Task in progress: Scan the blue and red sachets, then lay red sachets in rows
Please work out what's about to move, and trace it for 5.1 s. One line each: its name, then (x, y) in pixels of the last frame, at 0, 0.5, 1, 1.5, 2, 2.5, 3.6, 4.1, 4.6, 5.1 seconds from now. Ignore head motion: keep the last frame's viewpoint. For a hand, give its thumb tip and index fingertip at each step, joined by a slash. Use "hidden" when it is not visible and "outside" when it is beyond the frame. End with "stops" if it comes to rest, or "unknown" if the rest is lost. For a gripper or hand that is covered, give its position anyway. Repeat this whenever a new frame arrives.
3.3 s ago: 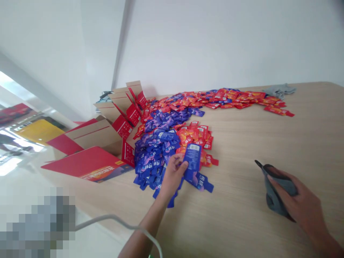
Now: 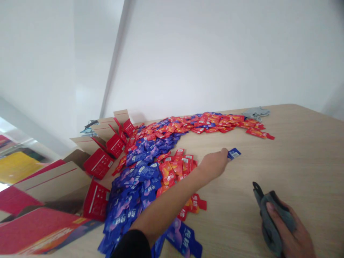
grey cloth bundled with a dark handheld tool: (274, 219) (271, 220) (267, 221) (265, 226) outside outside (228, 226) (225, 242) outside outside
blue sachet: (232, 154) outside outside outside outside outside outside outside outside outside
left hand: (230, 161)/(225, 156) outside outside/(215, 256) outside outside outside outside outside outside outside
right hand: (270, 206)/(269, 200) (266, 206)/(267, 197) (260, 207)/(262, 196) (257, 215)/(259, 201) outside outside/(215, 245) (232, 233)/(220, 213) (228, 249)/(216, 229) outside outside/(213, 248)

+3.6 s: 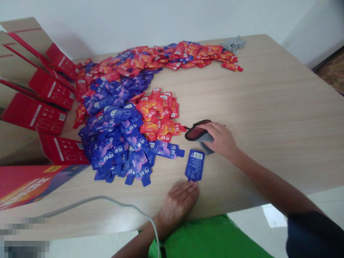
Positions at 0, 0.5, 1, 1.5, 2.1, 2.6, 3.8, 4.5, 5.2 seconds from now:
grey cloth bundled with a dark handheld tool: (201, 134) (197, 145) (192, 179) (198, 153) (212, 131) (220, 136) (220, 137) (197, 167) (198, 164)
blue sachet: (195, 165) (194, 165) (196, 162) (194, 168) (195, 165) (194, 166) (203, 171) (200, 177) (199, 176)
left hand: (194, 197)/(200, 192) (194, 197)/(200, 192) (193, 197)/(199, 194) (194, 198)/(200, 192) (196, 194)/(200, 189) (205, 183)/(193, 162) (198, 189)/(198, 176) (202, 209)/(203, 196) (201, 208)/(203, 197)
right hand: (203, 137)/(196, 128) (198, 147)/(191, 140) (193, 180)/(185, 173) (200, 157)/(192, 147) (211, 131)/(208, 120) (216, 133)/(218, 124) (216, 134)/(217, 125) (198, 171)/(191, 163) (198, 167)/(191, 159)

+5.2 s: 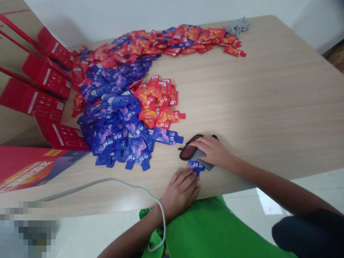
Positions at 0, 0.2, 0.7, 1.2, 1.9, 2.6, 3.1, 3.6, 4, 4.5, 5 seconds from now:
grey cloth bundled with a dark handheld tool: (196, 150) (203, 128) (197, 152) (197, 163) (217, 122) (222, 124) (221, 127) (220, 127) stops
blue sachet: (197, 162) (198, 157) (197, 162) (195, 149) (195, 156) (190, 146) (132, 128) (87, 113) (94, 112) (96, 115) (102, 125)
left hand: (199, 190)/(200, 180) (199, 189)/(201, 180) (199, 189)/(200, 181) (198, 189)/(200, 182) (210, 186)/(200, 164) (187, 161)/(188, 144) (136, 134)/(135, 128) (100, 118)/(102, 119) (107, 120)/(108, 120) (109, 121)/(109, 119) (134, 138)/(134, 131)
right hand: (196, 154)/(189, 146) (205, 130)/(199, 120) (198, 154)/(191, 146) (203, 164)/(192, 155) (214, 120)/(214, 110) (218, 118)/(218, 111) (217, 120)/(217, 113) (215, 121)/(215, 115) (214, 123)/(214, 116) stops

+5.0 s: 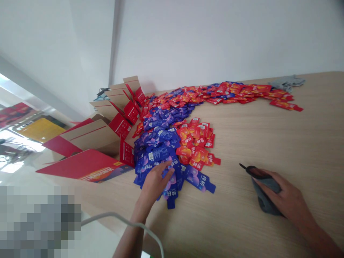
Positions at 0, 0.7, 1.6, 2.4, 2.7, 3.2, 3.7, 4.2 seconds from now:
grey cloth bundled with a dark handheld tool: (266, 189) (266, 191) (272, 185) hidden hidden hidden (276, 180) hidden
blue sachet: (157, 156) (164, 186) stops
blue sachet: hidden hidden hidden hidden hidden (189, 107) (195, 103) (284, 200)
left hand: (172, 169)/(173, 162) (208, 220)/(202, 228) (244, 207)/(232, 213) (199, 111)/(197, 108) (188, 112)/(183, 110) (189, 114)/(185, 111) (193, 100)/(192, 96) (265, 189)/(258, 189)
right hand: (258, 181)/(258, 171) (259, 182)/(259, 171) (268, 174)/(269, 166) unknown

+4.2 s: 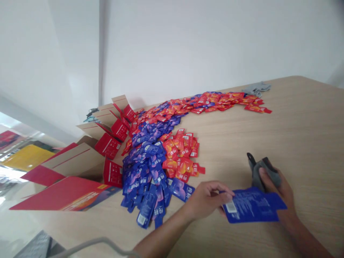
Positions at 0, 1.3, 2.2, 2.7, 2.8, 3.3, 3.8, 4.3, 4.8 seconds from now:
grey cloth bundled with a dark handheld tool: hidden (256, 181) (222, 189) (220, 191) (220, 184) (220, 200) (217, 233) (216, 230) (222, 185)
blue sachet: (253, 206) (220, 224) (220, 224) (219, 224) (220, 224) (219, 225) (219, 218) (219, 218) (220, 225)
left hand: (235, 196)/(234, 197) outside outside outside outside outside outside outside outside

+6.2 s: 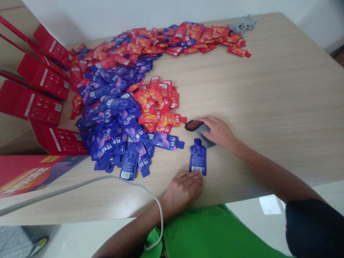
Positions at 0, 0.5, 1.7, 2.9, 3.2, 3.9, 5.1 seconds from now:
grey cloth bundled with a dark handheld tool: (200, 130) (237, 131) (233, 138) (202, 141) (209, 148) (213, 142) (233, 130)
left hand: (203, 187)/(205, 181) (212, 154)/(204, 142) (206, 196)/(207, 181) (204, 194)/(206, 182) (204, 193)/(206, 182) (204, 193)/(205, 182) (210, 168)/(199, 149)
right hand: (201, 132)/(197, 123) (234, 124)/(236, 117) (230, 136)/(229, 124) (203, 143)/(196, 135) (210, 151)/(203, 139) (215, 146)/(207, 134) (230, 124)/(231, 118)

